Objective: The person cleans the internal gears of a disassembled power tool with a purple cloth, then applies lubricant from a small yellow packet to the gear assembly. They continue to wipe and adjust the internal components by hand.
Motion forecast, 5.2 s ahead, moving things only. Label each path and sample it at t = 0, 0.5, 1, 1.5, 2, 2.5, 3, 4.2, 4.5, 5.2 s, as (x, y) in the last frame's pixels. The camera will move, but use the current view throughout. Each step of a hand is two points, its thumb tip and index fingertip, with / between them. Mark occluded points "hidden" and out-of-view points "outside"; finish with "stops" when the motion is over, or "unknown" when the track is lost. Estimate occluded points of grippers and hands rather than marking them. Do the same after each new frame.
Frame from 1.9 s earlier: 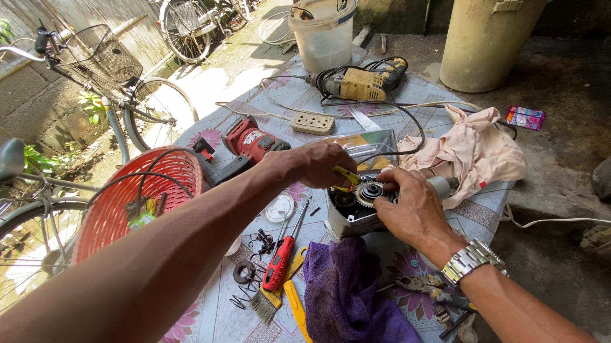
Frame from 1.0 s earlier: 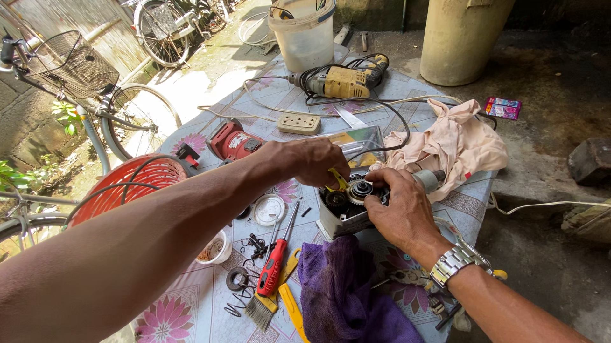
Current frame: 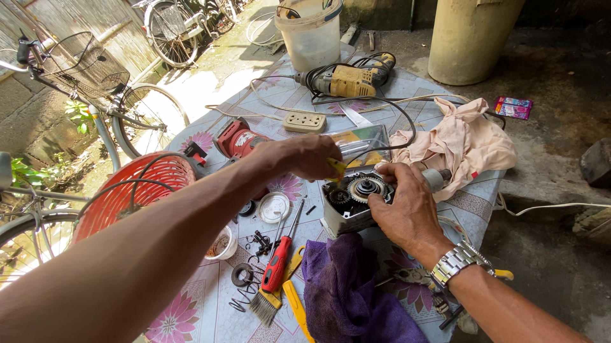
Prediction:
small yellow lubricant packet: (337, 170) (347, 173) (350, 173) (354, 180) (362, 192) (354, 197) (368, 190) (348, 165) (342, 184) (301, 181)
left hand: (340, 176)/(338, 173) (344, 173)/(346, 169) (350, 179)/(354, 170) (351, 187)/(366, 185) (359, 185)/(370, 200) (351, 188)/(364, 198) (349, 189)/(347, 185) (345, 175)/(347, 161) (339, 187)/(346, 177) (301, 181)/(302, 178)
right hand: (375, 195)/(384, 171) (375, 195)/(385, 175) (374, 197)/(385, 178) (377, 196)/(388, 176) (378, 194)/(386, 179) (381, 190)/(385, 177) (374, 186)/(383, 174) (382, 186)/(382, 172) (382, 185)/(381, 171) (365, 198)/(350, 168)

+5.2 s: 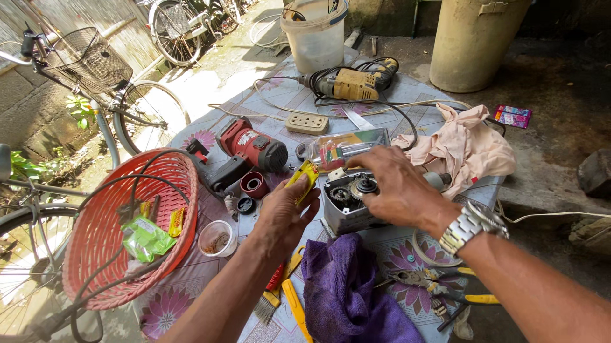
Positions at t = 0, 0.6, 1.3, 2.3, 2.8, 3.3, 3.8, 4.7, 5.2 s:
small yellow lubricant packet: (305, 178) (311, 179) (307, 178) (305, 219) (307, 221) (311, 219) (309, 217) (308, 212) (308, 211)
grey power tool gear housing with gears: (363, 202) (363, 202) (363, 202) (363, 202) (363, 202) (361, 196) (360, 194) (355, 191) (353, 191)
left hand: (304, 178)/(305, 176) (315, 176)/(315, 171) (313, 177)/(313, 179) (305, 216)/(310, 211) (306, 217)/(309, 211) (310, 214)/(315, 209) (309, 213)/(313, 208) (308, 208)/(312, 203) (307, 206)/(310, 201)
right hand: (368, 196)/(353, 167) (340, 205)/(349, 186) (361, 196)/(355, 178) (351, 206)/(347, 185) (348, 205)/(349, 182) (348, 200)/(350, 182) (350, 196)/(347, 178) (343, 188)/(342, 172) (338, 183)/(337, 167)

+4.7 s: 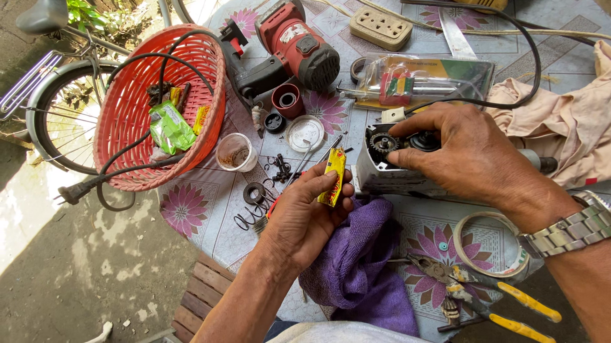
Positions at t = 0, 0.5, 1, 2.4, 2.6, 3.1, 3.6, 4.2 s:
small yellow lubricant packet: (332, 176) (333, 174) (328, 170) (316, 196) (315, 191) (311, 187) (314, 186) (316, 186)
grey power tool gear housing with gears: (405, 160) (402, 160) (406, 158) (417, 175) (419, 177) (414, 177) (408, 173) (407, 170)
left hand: (332, 173)/(341, 164) (333, 170)/(341, 160) (327, 168)/(334, 159) (315, 192)/(323, 184) (314, 189)/(322, 181) (309, 186)/(319, 176) (312, 183)/(321, 172) (314, 185)/(323, 176)
right hand: (388, 160)/(396, 135) (384, 152)/(392, 127) (391, 138)/(399, 125) (383, 169)/(393, 151) (378, 171)/(389, 160) (382, 172)/(384, 162) (384, 165)/(380, 152) (392, 162)/(377, 151)

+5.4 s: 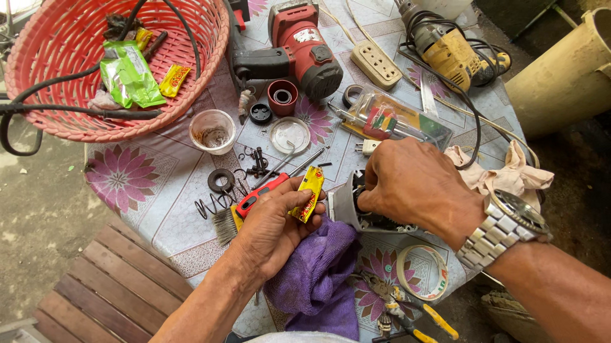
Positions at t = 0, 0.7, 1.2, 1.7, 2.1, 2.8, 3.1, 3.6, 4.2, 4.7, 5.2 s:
small yellow lubricant packet: (308, 193) (308, 196) (325, 195) (347, 204) (324, 217) (317, 190) (326, 190) (323, 199) stops
grey power tool gear housing with gears: (377, 205) (390, 204) (406, 212) (448, 229) (452, 240) (449, 257) (446, 259) (446, 252) (453, 258) stops
left hand: (308, 191)/(317, 183) (309, 191)/(315, 186) (334, 190)/(334, 189) (356, 198)/(353, 200) (323, 202)/(322, 203) (313, 175)/(313, 169) (318, 183)/(321, 171) (242, 174)/(244, 168) (248, 167)/(245, 164) (262, 157)/(257, 163) (304, 164)/(305, 170)
right hand: (364, 203)/(377, 192) (386, 198)/(395, 195) (405, 193)/(402, 172) (421, 200)/(418, 187) (410, 197)/(410, 174) (406, 199)/(403, 185) (400, 198)/(398, 185) (405, 195)/(400, 186) (411, 197)/(400, 185) (410, 196)/(402, 186) (415, 186)/(409, 177)

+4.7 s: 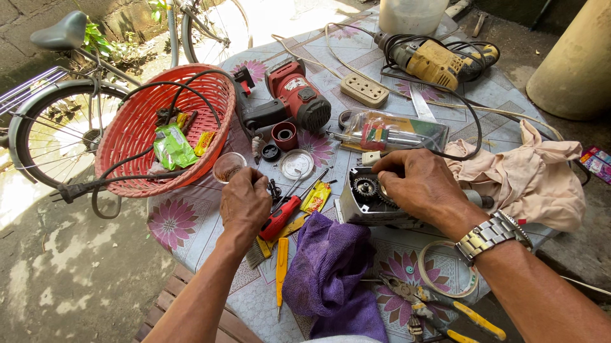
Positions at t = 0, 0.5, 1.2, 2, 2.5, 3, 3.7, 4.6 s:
purple cloth: (330, 273) (330, 273) (330, 273) (333, 282) (325, 288) (326, 279) (329, 275) (322, 279)
grey power tool gear housing with gears: (386, 199) (385, 201) (391, 240) stops
tiny metal retaining clip: hidden (296, 176) (326, 143) (358, 163) hidden hidden hidden hidden
left hand: (262, 178)/(261, 184) (292, 173)/(295, 178) (320, 141)/(326, 151) (320, 229)/(322, 229) (286, 203)/(296, 196) (306, 188)/(317, 185) (312, 179)/(313, 181) (297, 188)/(302, 196)
right hand: (380, 175)/(377, 170) (382, 164)/(380, 160) (333, 151)/(334, 151) (360, 163)/(362, 165) (301, 208)/(309, 206) (314, 184)/(324, 186) (326, 186)/(334, 186) (306, 195)/(315, 198)

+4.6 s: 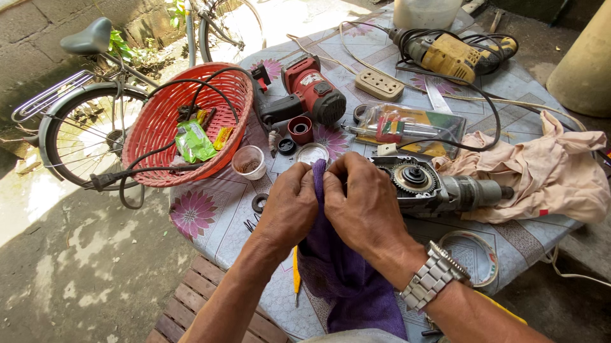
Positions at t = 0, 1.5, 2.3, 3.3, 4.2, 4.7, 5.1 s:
purple cloth: (339, 259) (341, 258) (344, 260) (356, 267) stops
left hand: (315, 170)/(320, 179) (326, 169)/(327, 173) (312, 198)/(322, 190) (368, 173)/(367, 181) (375, 176)/(374, 186) (371, 166)/(368, 168) (370, 166)/(369, 165)
right hand: (325, 174)/(334, 179) (340, 171)/(345, 169) (362, 189)/(359, 195) (381, 184)/(375, 188) (390, 178)/(388, 188) (402, 170)/(403, 158) (395, 172)/(385, 164)

